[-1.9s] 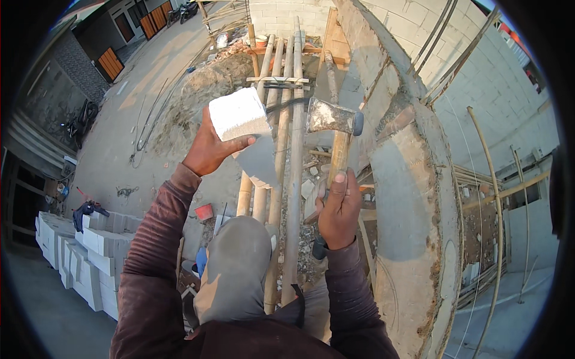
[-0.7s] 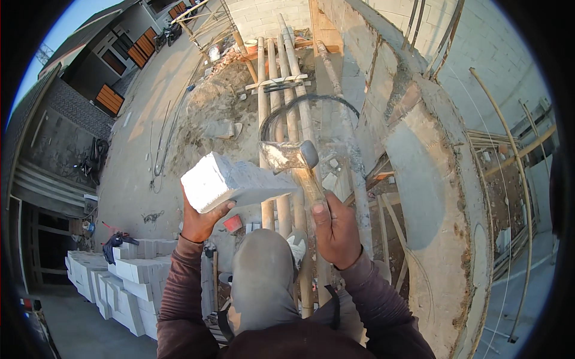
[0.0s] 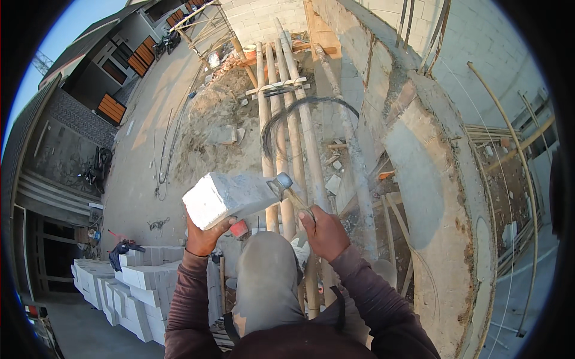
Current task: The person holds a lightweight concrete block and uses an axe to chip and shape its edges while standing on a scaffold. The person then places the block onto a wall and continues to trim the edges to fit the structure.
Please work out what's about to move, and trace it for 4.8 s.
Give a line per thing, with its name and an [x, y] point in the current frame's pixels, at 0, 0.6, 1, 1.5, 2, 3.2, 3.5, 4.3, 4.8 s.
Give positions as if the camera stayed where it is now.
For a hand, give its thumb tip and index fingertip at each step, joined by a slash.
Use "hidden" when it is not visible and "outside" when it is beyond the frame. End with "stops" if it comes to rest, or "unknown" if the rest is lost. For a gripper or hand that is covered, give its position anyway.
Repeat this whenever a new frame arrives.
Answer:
white lightweight concrete block: [226, 198] [231, 201] [231, 206] [232, 207] [231, 211] [261, 231] [274, 233] [260, 231] [257, 229]
axe with wooden handle: [295, 199] [280, 213] [276, 207] [296, 204] [293, 190] [304, 203] [341, 208] [319, 224] [306, 205]
left hand: [233, 216]/[210, 191] [234, 223]/[211, 200] [235, 230]/[212, 206] [235, 232]/[214, 207] [240, 235]/[209, 207] [276, 252]/[234, 217] [288, 258]/[249, 226] [277, 252]/[234, 221] [271, 251]/[229, 221]
right hand: [298, 212]/[309, 214] [287, 223]/[296, 215] [287, 215]/[297, 215] [299, 217]/[311, 222] [296, 204]/[308, 209] [314, 212]/[322, 215] [336, 214]/[333, 222] [326, 230]/[329, 232] [311, 212]/[322, 220]

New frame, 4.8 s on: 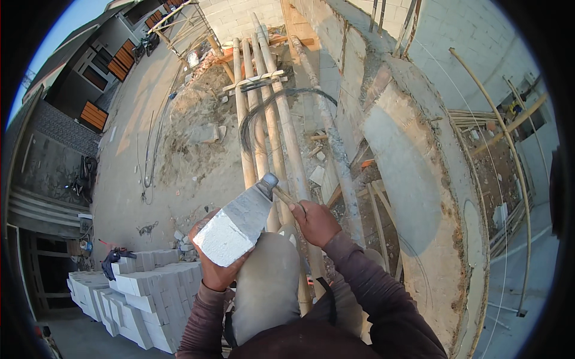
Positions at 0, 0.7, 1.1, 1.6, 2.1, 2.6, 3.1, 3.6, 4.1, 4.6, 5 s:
white lightweight concrete block: [235, 225] [232, 201] [242, 161] [264, 96] hidden hidden hidden outside outside outside outside
axe with wooden handle: [284, 197] [271, 202] [322, 214] [351, 257] hidden hidden hidden outside outside outside outside
left hand: [251, 247]/[207, 219] [237, 218]/[201, 195] [239, 176]/[225, 153] [255, 106]/[252, 59] unknown
right hand: [290, 205]/[302, 212] [287, 207]/[296, 207] [318, 229]/[327, 234] [322, 298]/[345, 294] unknown

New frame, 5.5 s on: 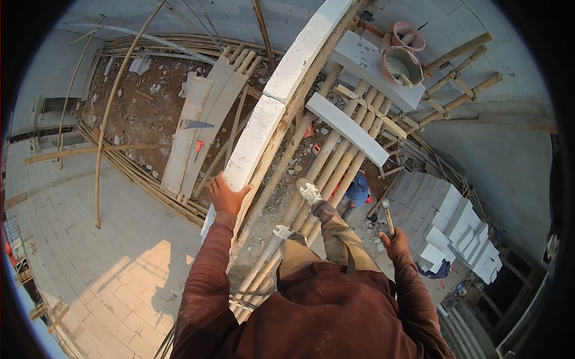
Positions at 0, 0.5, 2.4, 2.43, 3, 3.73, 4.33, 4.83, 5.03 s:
white lightweight concrete block: [249, 154] [265, 190] stops
axe with wooden handle: [390, 223] [389, 201] [287, 129] [286, 129] [248, 87] [232, 139] [246, 184] [253, 188] [254, 190]
left hand: [251, 186]/[221, 169] [199, 207]/[192, 205] [245, 165]/[243, 163] [245, 164]/[243, 161] [231, 171]/[228, 169] [217, 250]/[212, 239] [212, 245]/[211, 238] stops
right hand: [380, 233]/[391, 235] [380, 215]/[393, 215] [285, 150]/[283, 133] [285, 151]/[283, 133] [259, 103]/[262, 96] [238, 145]/[234, 137] [252, 191]/[241, 177] [261, 186]/[244, 180] [261, 187]/[245, 182]

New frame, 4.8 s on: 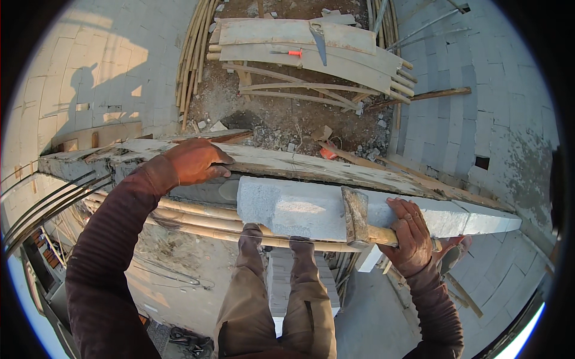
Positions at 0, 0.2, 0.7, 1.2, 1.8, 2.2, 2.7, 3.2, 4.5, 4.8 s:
white lightweight concrete block: [334, 212] [334, 212] [334, 212] [334, 212] [357, 145] [367, 150] [373, 155] [380, 165] [386, 183] [391, 183]
axe with wooden handle: [379, 235] [377, 238] [351, 222] [420, 264] [342, 293] [324, 258] [293, 221] [294, 219] [349, 258] [339, 230]
left hand: [225, 174]/[229, 161] [223, 175]/[226, 161] [212, 175]/[218, 160] [367, 225]/[382, 192] [380, 212]/[405, 182] [382, 217]/[407, 187] [381, 213]/[407, 182] [380, 210]/[408, 183] [374, 209]/[405, 175] [375, 209]/[405, 178]
right hand: [382, 241]/[395, 227] [381, 243]/[393, 230] [368, 233]/[379, 216] [408, 279]/[431, 275] [334, 296]/[333, 296] [321, 262]/[311, 260] [288, 225]/[299, 212] [285, 221]/[300, 212] [357, 253]/[349, 251] [337, 229]/[339, 216]

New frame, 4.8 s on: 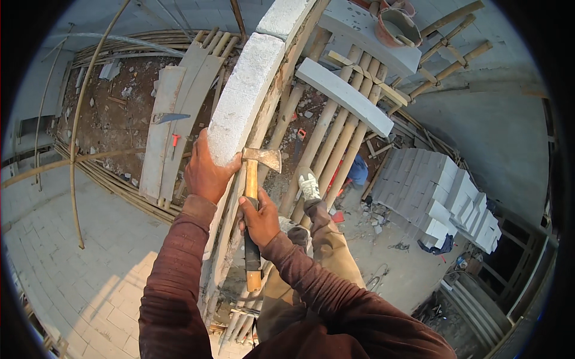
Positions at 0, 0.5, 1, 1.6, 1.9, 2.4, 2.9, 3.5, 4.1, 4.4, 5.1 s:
white lightweight concrete block: [234, 121] [235, 122] [241, 117] [247, 115] [247, 115] [236, 161] stops
axe with wooden handle: [252, 190] [263, 187] [290, 93] [286, 89] [279, 100] [289, 95] [282, 96] [287, 91] [285, 91] [288, 86] [293, 82]
left hand: [236, 154]/[207, 126] [237, 155]/[205, 125] [242, 152]/[207, 124] [244, 154]/[210, 124] [247, 151]/[210, 123] [200, 240]/[194, 225] [208, 250]/[193, 232] [233, 247]/[188, 247] [228, 237]/[188, 237] [224, 256]/[230, 251] [221, 247]/[221, 241]
right hand: [240, 197]/[243, 185] [252, 196]/[258, 178] [302, 124]/[302, 83] [300, 115]/[293, 79] [296, 126]/[286, 91] [300, 118]/[291, 89] [296, 116]/[285, 87] [302, 105]/[298, 77] [296, 110]/[286, 82] [298, 109]/[294, 79] [304, 105]/[300, 79]

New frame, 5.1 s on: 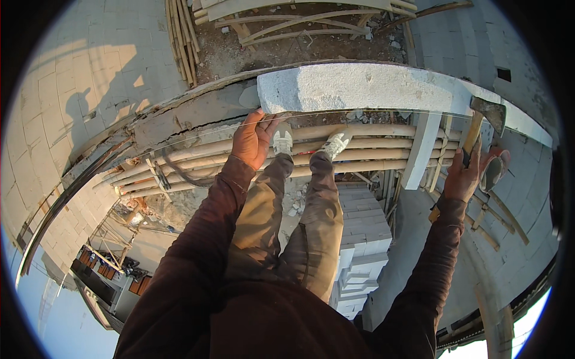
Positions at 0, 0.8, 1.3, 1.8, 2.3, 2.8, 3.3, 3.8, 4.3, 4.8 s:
axe with wooden handle: [473, 135] [323, 52] [372, 57] [471, 128] [468, 126] [499, 140] [506, 119] [501, 115] [492, 142] [328, 228]
left hand: [259, 110]/[264, 106] [256, 110]/[259, 110] [246, 111]/[255, 106] [245, 104]/[253, 99] [402, 103]/[397, 96] [470, 94]/[459, 71] [473, 95]/[463, 76] [470, 95]/[460, 74] [471, 78]/[458, 60] [493, 72]/[474, 56]
right hand: [459, 147]/[475, 138] [359, 49]/[379, 54] [391, 98]/[402, 77] [461, 147]/[474, 140] [457, 147]/[468, 138] [488, 157]/[499, 151] [494, 141]/[504, 132] [490, 138]/[499, 129] [471, 162]/[491, 155] [322, 235]/[326, 232]

